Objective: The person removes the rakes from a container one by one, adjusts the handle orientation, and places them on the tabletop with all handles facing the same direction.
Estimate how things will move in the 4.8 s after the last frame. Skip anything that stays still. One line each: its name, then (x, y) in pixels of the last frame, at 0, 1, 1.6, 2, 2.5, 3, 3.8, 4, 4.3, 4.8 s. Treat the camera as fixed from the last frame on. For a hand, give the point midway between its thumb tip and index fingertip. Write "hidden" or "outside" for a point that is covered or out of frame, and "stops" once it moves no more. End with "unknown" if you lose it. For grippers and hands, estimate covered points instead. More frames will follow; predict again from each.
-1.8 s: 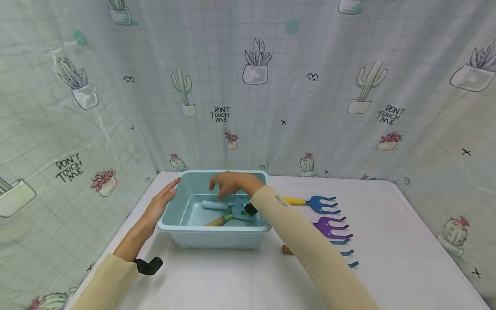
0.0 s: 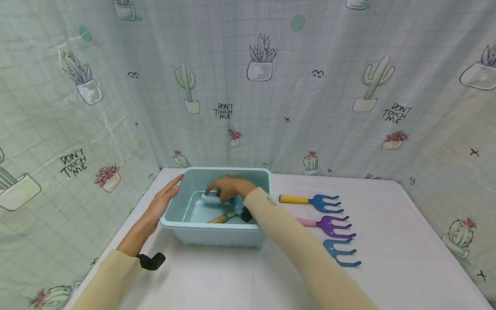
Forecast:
light blue plastic rake: (229, 201) (226, 199) (224, 198) (224, 196) (222, 195) (223, 194) (222, 193) (221, 192) stops
right hand: (212, 199) (209, 197) (207, 195) (205, 194) (205, 192) (205, 191) (203, 190) (202, 189) stops

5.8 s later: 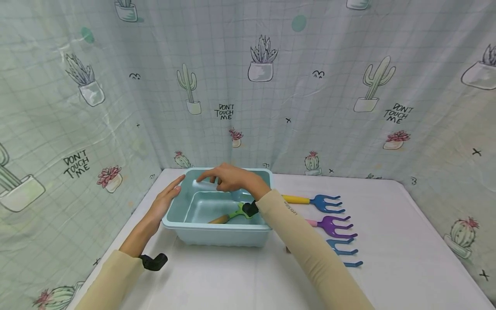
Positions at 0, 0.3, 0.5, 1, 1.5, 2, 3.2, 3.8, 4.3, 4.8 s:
light blue plastic rake: (224, 189) (226, 187) (226, 186) (227, 183) (230, 180) (234, 179) (262, 177) (277, 177) (290, 179) (304, 182)
right hand: (206, 186) (208, 184) (209, 182) (209, 179) (211, 174) (216, 173) (241, 172) (257, 173) (270, 175) (284, 178)

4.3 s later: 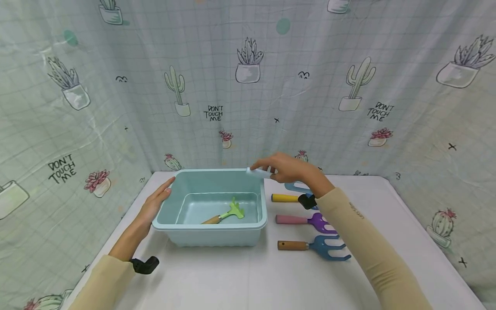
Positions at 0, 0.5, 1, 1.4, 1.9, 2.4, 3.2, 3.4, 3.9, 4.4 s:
light blue plastic rake: (279, 177) (293, 181) (306, 182) (314, 184) (326, 187) (340, 189) (367, 202) (371, 206) stops
right hand: (259, 175) (273, 177) (286, 178) (294, 180) (307, 182) (321, 184) (350, 200) (354, 204) stops

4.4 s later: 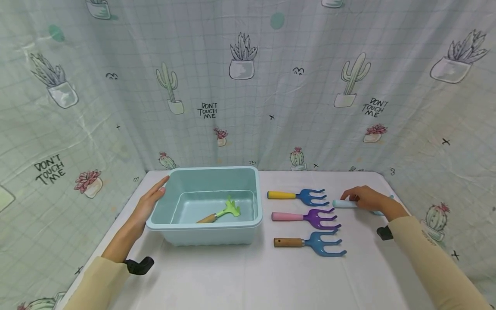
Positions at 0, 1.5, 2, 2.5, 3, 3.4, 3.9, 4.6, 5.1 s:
right hand: (349, 204) (314, 185) (290, 177) (259, 172) (229, 177) (214, 183) (203, 194) (202, 208) (204, 210)

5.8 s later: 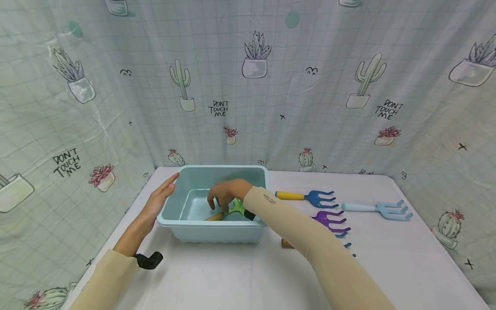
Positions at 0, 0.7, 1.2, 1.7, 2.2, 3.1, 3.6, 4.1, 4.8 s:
green rake with wooden handle: (224, 214) (223, 214) (222, 214) (218, 207) (216, 200) (227, 182) (250, 174) (294, 172) (367, 205)
right hand: (217, 213) (220, 218) (220, 216) (214, 208) (210, 202) (221, 184) (243, 176) (285, 175) (356, 206)

